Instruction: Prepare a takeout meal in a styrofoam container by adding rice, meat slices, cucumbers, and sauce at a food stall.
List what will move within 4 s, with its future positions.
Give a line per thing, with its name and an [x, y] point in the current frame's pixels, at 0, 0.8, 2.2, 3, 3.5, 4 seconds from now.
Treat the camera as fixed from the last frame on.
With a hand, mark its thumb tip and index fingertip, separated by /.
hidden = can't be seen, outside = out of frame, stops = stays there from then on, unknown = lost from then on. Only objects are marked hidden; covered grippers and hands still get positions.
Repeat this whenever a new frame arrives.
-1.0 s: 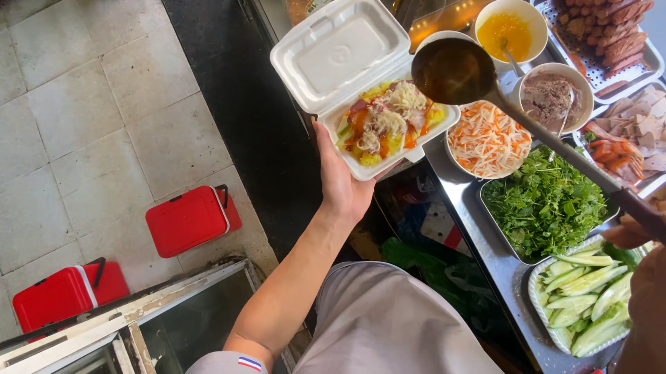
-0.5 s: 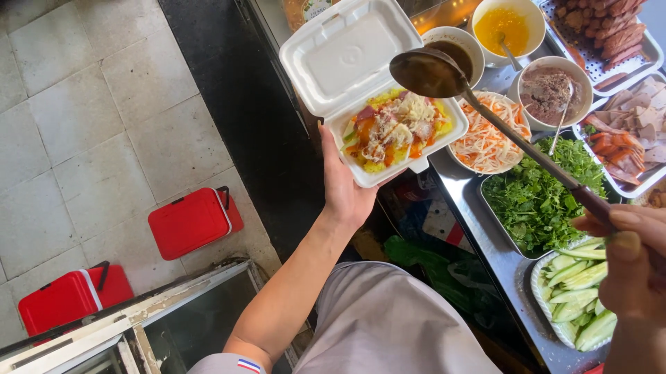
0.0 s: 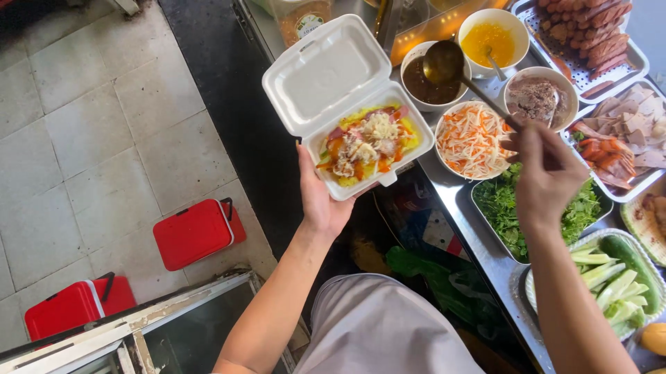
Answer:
white styrofoam takeout container with food: [348, 110] [212, 77] [232, 46] [393, 158] outside outside
long metal sauce ladle: [482, 96] hidden hidden [537, 152] stops
left hand: [298, 147]/[339, 127] [162, 115]/[206, 94] [176, 74]/[229, 66] [337, 139]/[368, 143] [642, 324]/[657, 339] outside
right hand: [528, 130]/[525, 122] [322, 14]/[320, 3] [229, 46]/[226, 38] [581, 277]/[580, 271] outside outside

